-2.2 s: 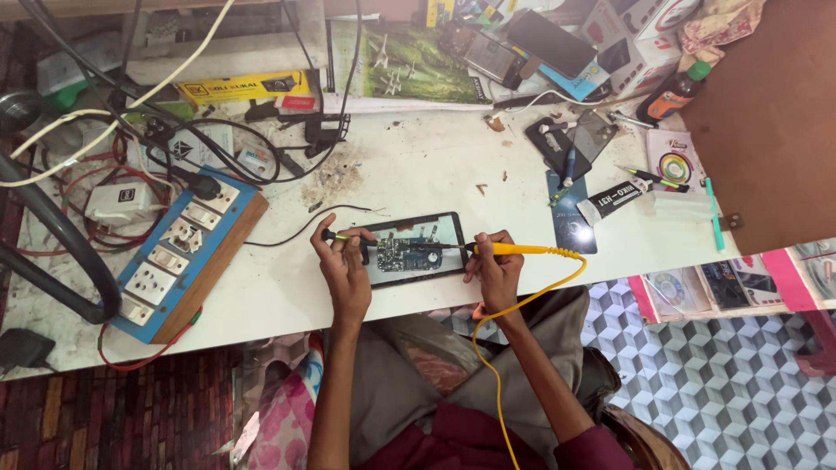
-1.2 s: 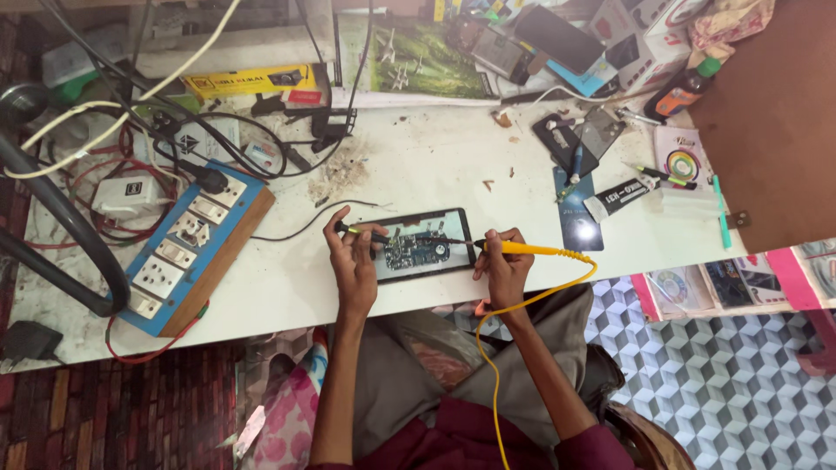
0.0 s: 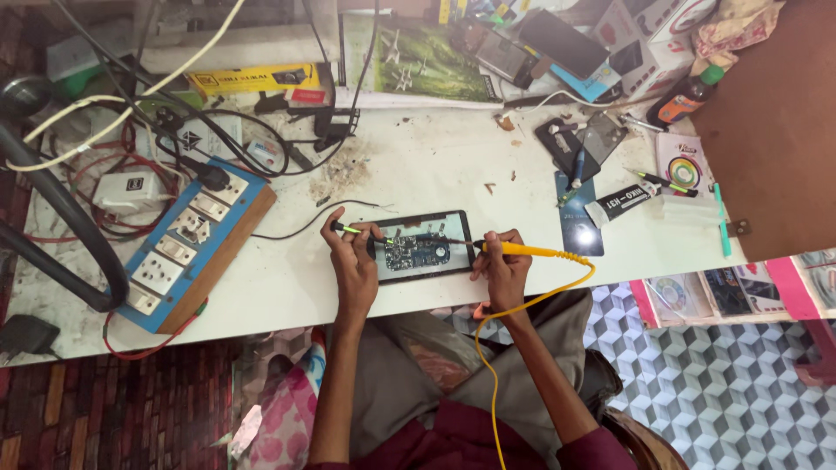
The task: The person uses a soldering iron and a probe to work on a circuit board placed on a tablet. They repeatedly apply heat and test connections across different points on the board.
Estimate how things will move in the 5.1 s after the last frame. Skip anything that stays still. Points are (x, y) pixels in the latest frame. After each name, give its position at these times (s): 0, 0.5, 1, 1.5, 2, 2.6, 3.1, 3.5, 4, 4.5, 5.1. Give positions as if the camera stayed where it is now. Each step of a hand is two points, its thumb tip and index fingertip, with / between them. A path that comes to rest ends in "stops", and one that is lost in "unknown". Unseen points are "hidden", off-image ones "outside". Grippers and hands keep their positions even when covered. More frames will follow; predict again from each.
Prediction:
yellow soldering iron: (508, 248) (508, 250) (509, 256) (510, 263) (497, 273) (512, 244) (507, 251) (509, 244) (501, 246) (510, 253) (512, 254)
left hand: (359, 231)/(346, 210) (361, 230)/(351, 214) (360, 237)/(350, 221) (363, 236)/(352, 227) (361, 239)/(350, 231) (359, 245)/(348, 240) (357, 244)/(347, 238) (358, 244)/(350, 235) stops
right hand: (492, 234)/(488, 246) (492, 236)/(490, 250) (496, 241)/(490, 253) (493, 246)/(496, 261) (475, 257)/(480, 264) (493, 238)/(498, 231) (488, 239)/(487, 239) (501, 237)/(493, 234) (486, 244)/(488, 237) (492, 240)/(495, 253) (496, 238)/(500, 254)

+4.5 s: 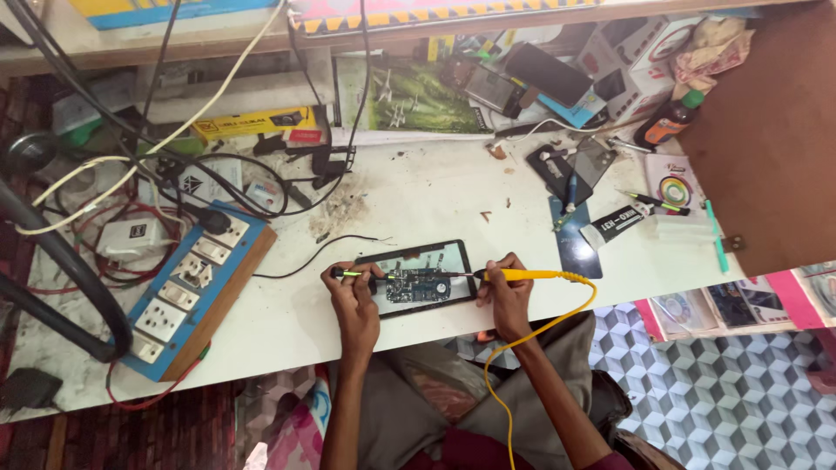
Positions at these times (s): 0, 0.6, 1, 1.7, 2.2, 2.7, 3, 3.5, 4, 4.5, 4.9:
right hand: (491, 263)/(495, 275) (495, 261)/(499, 276) (491, 261)/(496, 275) (495, 265)/(495, 274) (483, 272)/(486, 259) (505, 256)/(496, 253) (504, 264)/(501, 281) (495, 268)/(495, 260) (489, 262)/(486, 256) (488, 261)/(477, 255) (485, 255)/(476, 250)

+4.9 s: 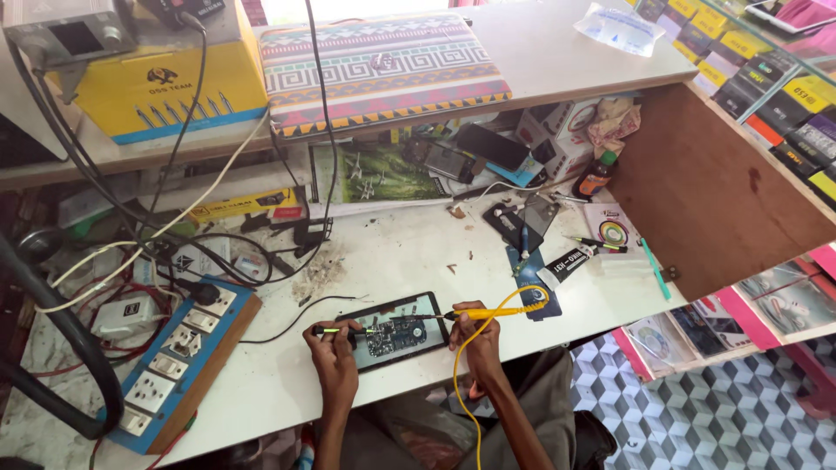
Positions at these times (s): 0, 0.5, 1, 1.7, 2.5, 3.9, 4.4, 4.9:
yellow soldering iron: (475, 313) (469, 309) (460, 295) (492, 295) (489, 311) (478, 316) (475, 303) (485, 315)
black and green probe: (333, 330) (327, 324) (323, 310) (328, 317) (329, 327) (321, 334) stops
left hand: (343, 328)/(334, 328) (339, 320)/(328, 319) (334, 301)/(323, 299) (336, 308)/(327, 310) (338, 324)/(328, 321) (327, 328)/(319, 319) (326, 329)/(319, 322) (323, 333)/(317, 327)
right hand: (460, 309)/(452, 306) (455, 301)/(445, 301) (440, 288)/(431, 290) (488, 282)/(470, 282) (479, 300)/(467, 298) (463, 311)/(456, 311) (470, 299)/(453, 303) (471, 303)/(463, 309)

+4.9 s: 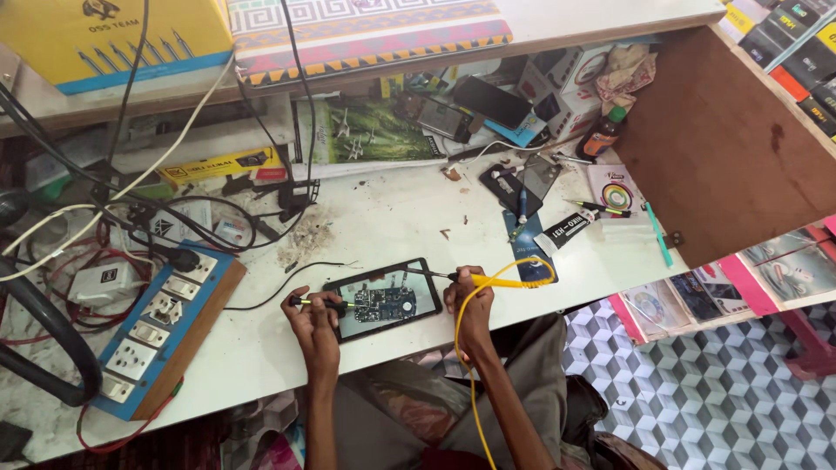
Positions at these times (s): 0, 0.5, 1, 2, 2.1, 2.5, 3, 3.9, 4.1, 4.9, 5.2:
yellow soldering iron: (481, 279) (480, 278) (477, 277) (472, 283) (471, 282) (471, 287) stops
right hand: (467, 267)/(459, 273) (470, 271)/(458, 274) (467, 271)/(457, 276) (458, 276)/(455, 282) (455, 276)/(455, 284) (452, 279)/(452, 288) (451, 287)/(451, 297) (454, 283)/(453, 293) (462, 281)/(456, 289) (453, 283)/(454, 295) (453, 282)/(455, 297)

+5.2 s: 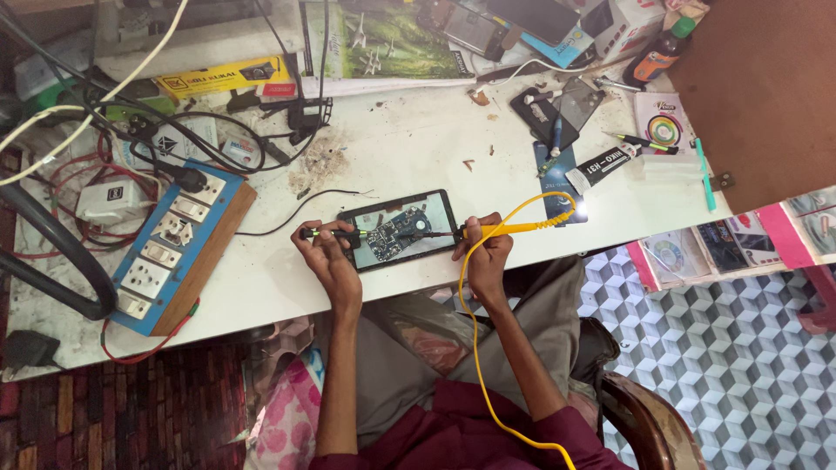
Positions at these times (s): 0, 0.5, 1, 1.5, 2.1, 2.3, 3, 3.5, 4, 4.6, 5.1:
yellow soldering iron: (489, 230) (489, 230) (493, 233) (490, 234) (490, 236) (476, 219) (460, 206) (546, 251) (639, 232) (550, 231) (516, 209)
black and green probe: (325, 234) (333, 231) (336, 232) (336, 232) (340, 235) (341, 235) (341, 230) stops
left hand: (322, 228)/(320, 222) (332, 224)/(329, 222) (337, 227)/(335, 226) (337, 227)/(333, 227) (341, 231)/(337, 230) (343, 231)/(340, 229) (344, 227)/(340, 225) stops
right hand: (472, 219)/(472, 234) (473, 220)/(473, 235) (486, 222)/(478, 233) (476, 224)/(475, 236) (468, 225)/(469, 236) (452, 214)/(454, 225) (426, 209)/(445, 219) (513, 244)/(525, 223) (665, 247)/(630, 202) (584, 223)/(547, 223) (528, 198)/(502, 205)

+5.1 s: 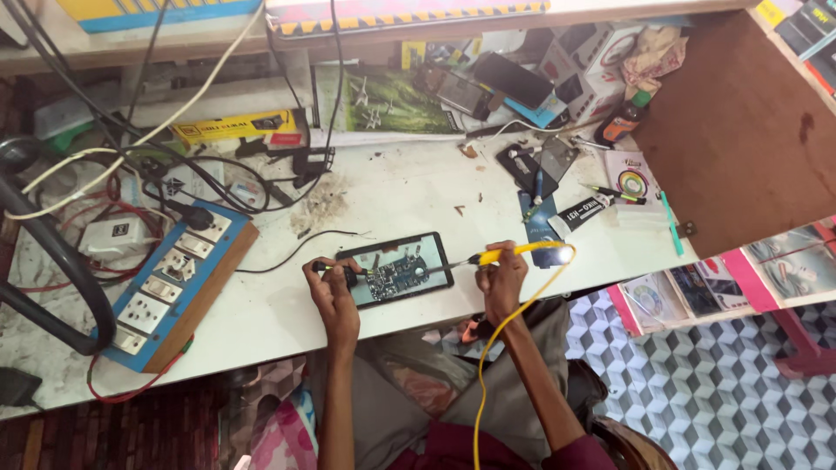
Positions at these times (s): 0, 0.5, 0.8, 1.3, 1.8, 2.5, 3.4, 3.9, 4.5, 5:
yellow soldering iron: (502, 255) (493, 265) (480, 269) (483, 278) (479, 279) (480, 279) (480, 279) (477, 280) (481, 283) (472, 260)
left hand: (337, 264)/(335, 263) (339, 270)/(335, 267) (336, 269)/(332, 267) (336, 268)/(330, 265) (316, 271)/(314, 269) (321, 269)/(319, 267) (337, 269)/(331, 265) (335, 268)/(330, 265) (340, 270)/(336, 266) (344, 265)/(341, 262)
right hand: (512, 244)/(488, 251) (508, 251)/(492, 263) (484, 254)/(481, 268) (484, 261)/(480, 279) (478, 261)/(477, 278) (482, 260)/(477, 276) (482, 261)/(478, 279) (476, 263)/(473, 283) (480, 266)/(477, 286) (454, 245)/(464, 263)

